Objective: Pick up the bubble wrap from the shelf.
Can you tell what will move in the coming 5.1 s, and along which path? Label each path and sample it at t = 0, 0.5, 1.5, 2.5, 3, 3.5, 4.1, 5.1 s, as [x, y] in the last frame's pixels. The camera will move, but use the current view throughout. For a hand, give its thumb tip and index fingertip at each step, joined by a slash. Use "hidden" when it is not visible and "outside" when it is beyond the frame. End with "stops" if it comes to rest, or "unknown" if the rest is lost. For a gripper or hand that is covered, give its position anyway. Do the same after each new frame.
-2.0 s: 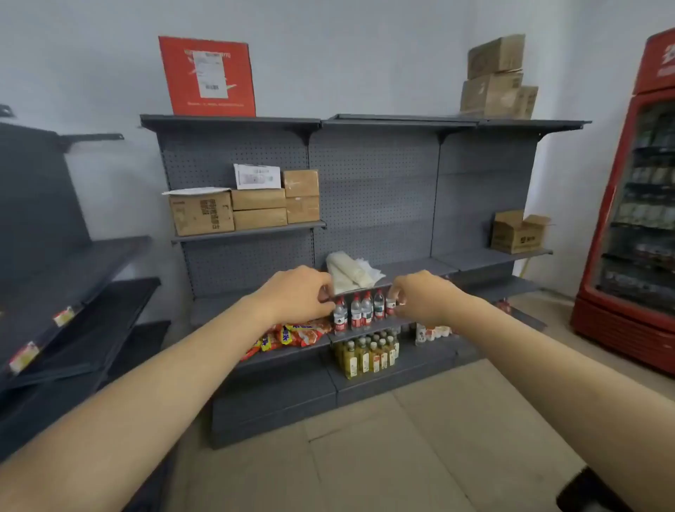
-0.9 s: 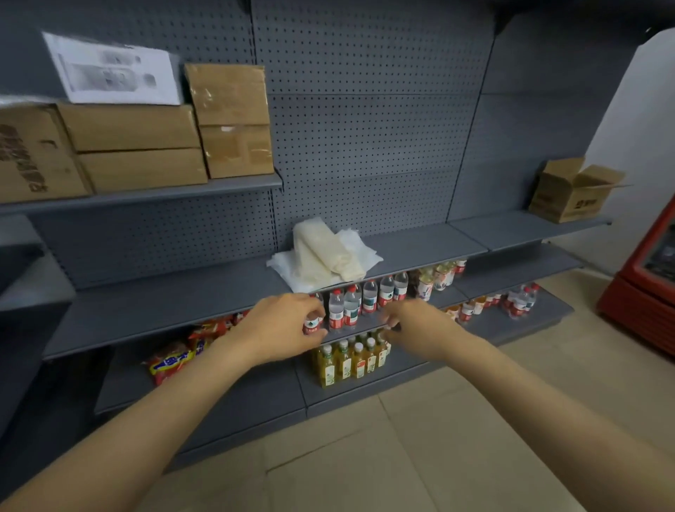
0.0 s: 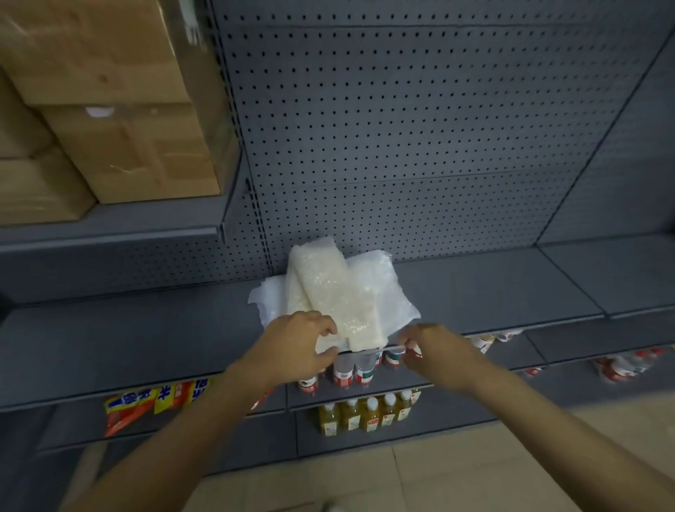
long folded bubble wrap: [335, 290] [335, 290] [329, 292] [342, 294] [390, 276] [511, 312] outside outside
rolled bubble wrap sheet: [298, 298] [298, 298] [296, 326] [300, 323] [343, 297] [445, 302] [665, 388] outside
small bubble wrap piece: hidden hidden [364, 266] [377, 264] [432, 248] [596, 315] outside outside
stack of white foam sheets: [369, 299] [369, 299] [352, 310] [351, 318] [385, 297] [498, 334] outside outside
left hand: [339, 347]/[337, 331] [331, 286]/[328, 283] [278, 296]/[269, 299] [280, 308]/[284, 298] [321, 276]/[324, 259] [430, 275]/[443, 262] [640, 349]/outside outside
right hand: [403, 357]/[397, 346] [377, 297]/[375, 292] [386, 277]/[396, 279] [396, 283]/[401, 278] [448, 272]/[452, 267] [621, 380]/[641, 377] outside outside

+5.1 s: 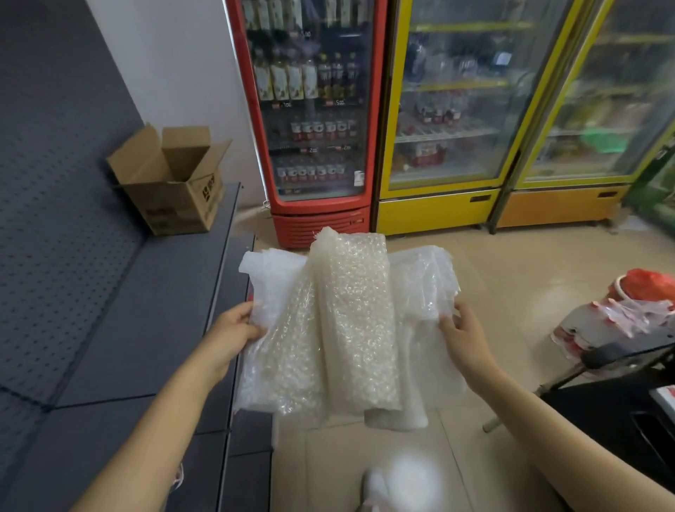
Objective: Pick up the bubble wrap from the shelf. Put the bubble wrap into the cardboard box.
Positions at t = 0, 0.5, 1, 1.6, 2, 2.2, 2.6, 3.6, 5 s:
long folded bubble wrap: [358, 322] [336, 237] [297, 204] [261, 206] [234, 221] [215, 234] [174, 243] [162, 253] [113, 196]
rolled bubble wrap sheet: [295, 343] [292, 259] [263, 225] [241, 226] [225, 243] [211, 255] [172, 266] [166, 271] [147, 220]
small bubble wrap piece: [420, 287] [380, 217] [335, 194] [280, 195] [234, 210] [211, 222] [169, 230] [161, 239] [173, 244]
stack of white foam sheets: [353, 336] [335, 265] [301, 236] [267, 240] [236, 257] [218, 269] [182, 277] [178, 279] [200, 273]
left hand: [262, 332]/[267, 306] [266, 252]/[263, 237] [242, 218]/[242, 209] [222, 225]/[222, 213] [205, 246]/[199, 236] [192, 265]/[182, 252] [150, 276]/[141, 263] [132, 300]/[121, 304] [118, 194]/[114, 201]
right hand: [442, 314]/[438, 302] [394, 225]/[392, 217] [342, 191]/[342, 184] [292, 187]/[289, 184] [252, 197]/[245, 198] [230, 209]/[222, 211] [189, 218]/[180, 218] [181, 217]/[170, 214] [121, 183]/[109, 191]

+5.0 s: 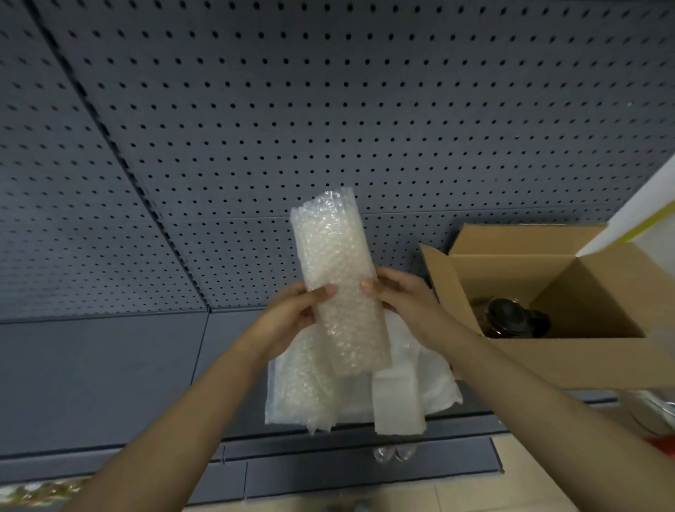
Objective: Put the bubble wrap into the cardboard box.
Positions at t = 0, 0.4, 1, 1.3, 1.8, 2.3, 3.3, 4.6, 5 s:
long folded bubble wrap: [341, 282] [404, 232] [593, 276] [578, 309] [567, 315] [559, 327] [555, 335] stops
left hand: [336, 290]/[344, 283] [401, 253]/[403, 239] [552, 273]/[536, 213] [546, 318]/[544, 280] [521, 320]/[528, 303] [514, 335]/[516, 320] [517, 340]/[512, 337] [510, 319]/[505, 309] [433, 280]/[432, 275]
right hand: [363, 281]/[356, 271] [433, 251]/[428, 219] [612, 280]/[595, 255] [582, 299]/[556, 287] [581, 318]/[547, 298] [582, 330]/[546, 320] [569, 336]/[543, 339] [574, 326]/[547, 318] [518, 292]/[495, 289]

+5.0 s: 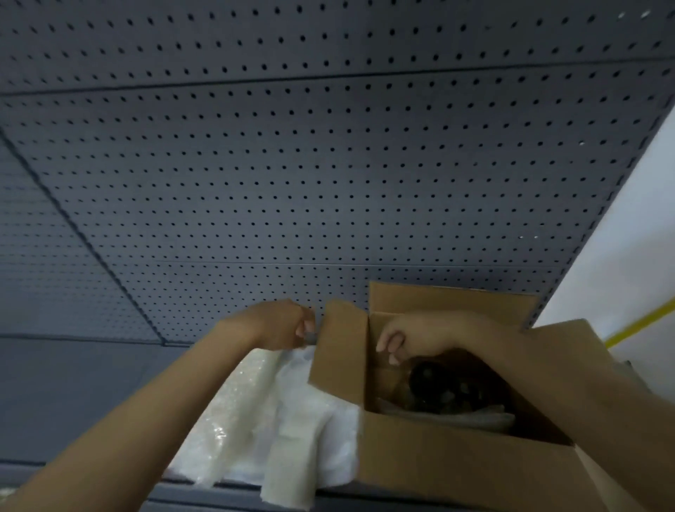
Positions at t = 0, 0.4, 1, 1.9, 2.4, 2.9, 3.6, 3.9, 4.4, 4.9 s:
rolled bubble wrap sheet: [234, 412] [234, 412] [218, 405] [221, 389] [158, 374] [178, 387] [181, 344] [313, 362] [489, 333] [456, 333]
left hand: [304, 335]/[315, 329] [181, 362]/[198, 346] [149, 389]/[167, 375] [145, 378]/[166, 362] [132, 310]/[146, 313] [149, 336]/[166, 327] [170, 303]/[230, 290] [336, 358]/[379, 331] [476, 346]/[499, 301] [425, 326]/[444, 305]
right hand: [393, 358]/[377, 352] [245, 344]/[241, 335] [222, 372]/[192, 374] [233, 373]/[218, 368] [183, 364]/[171, 343] [196, 392]/[186, 371] [238, 334]/[220, 303] [381, 370]/[373, 307] [495, 353]/[497, 319] [479, 339]/[464, 314]

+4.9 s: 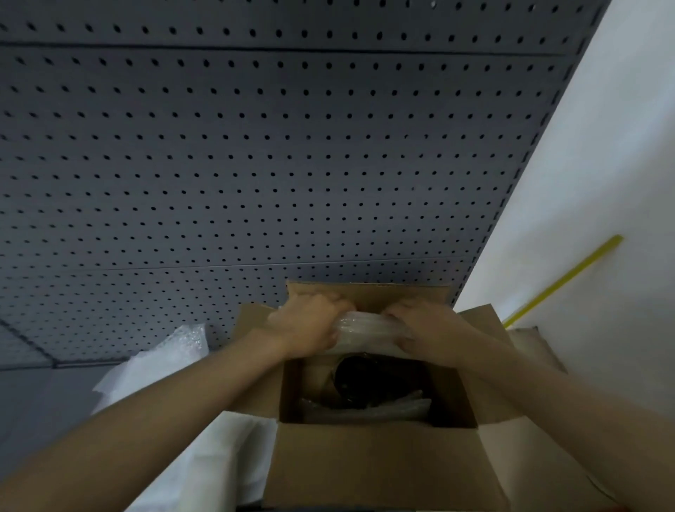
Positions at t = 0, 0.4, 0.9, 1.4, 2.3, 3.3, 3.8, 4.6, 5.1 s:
rolled bubble wrap sheet: [369, 334] [370, 329] [365, 345] [357, 349] [367, 353] [331, 368] stops
small bubble wrap piece: [169, 356] [169, 356] [169, 356] [169, 356] [169, 356] [169, 356] [169, 356] [164, 376] [137, 404]
left hand: [339, 328]/[359, 305] [343, 323]/[362, 307] [344, 339]/[356, 324] [343, 348]/[348, 338] [324, 343]/[331, 339] [191, 372]/[206, 352] [68, 414]/[74, 387] [74, 441]/[83, 422] [108, 442]/[114, 429]
right hand: [393, 336]/[380, 311] [396, 330]/[385, 312] [394, 349]/[374, 327] [384, 351]/[371, 335] [405, 345]/[401, 346] [333, 365]/[321, 362] [159, 382]/[140, 374] [181, 374]/[210, 338] [141, 394]/[165, 366]

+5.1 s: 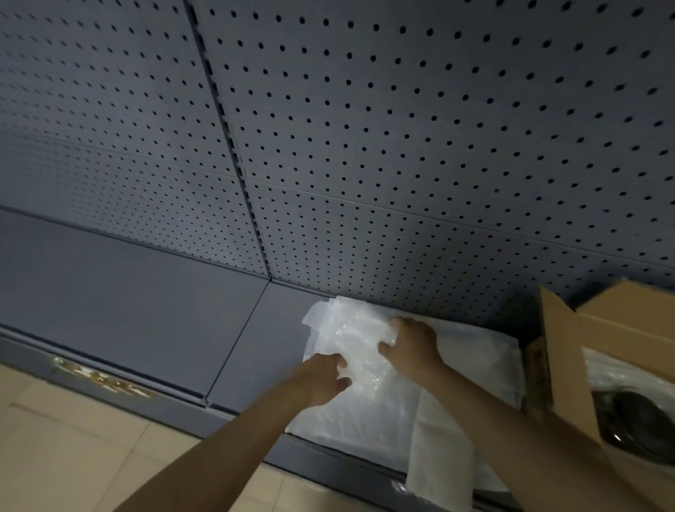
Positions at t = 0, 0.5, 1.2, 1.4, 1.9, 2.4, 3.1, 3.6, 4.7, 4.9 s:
small bubble wrap piece: [364, 346] [355, 331] [450, 271] [490, 280] [508, 271] [465, 283] [477, 338] [505, 359] outside outside
left hand: [351, 377]/[344, 363] [355, 348]/[343, 347] [437, 283]/[406, 250] [472, 282]/[436, 246] [513, 260]/[481, 252] [473, 283]/[473, 259] [448, 398]/[511, 294] [459, 350]/[526, 304] outside outside
right hand: [377, 340]/[392, 318] [370, 346]/[377, 327] [483, 268]/[463, 268] [526, 278]/[505, 276] [547, 272]/[520, 277] [494, 307]/[509, 278] [491, 335]/[482, 312] [510, 373]/[524, 312] outside outside

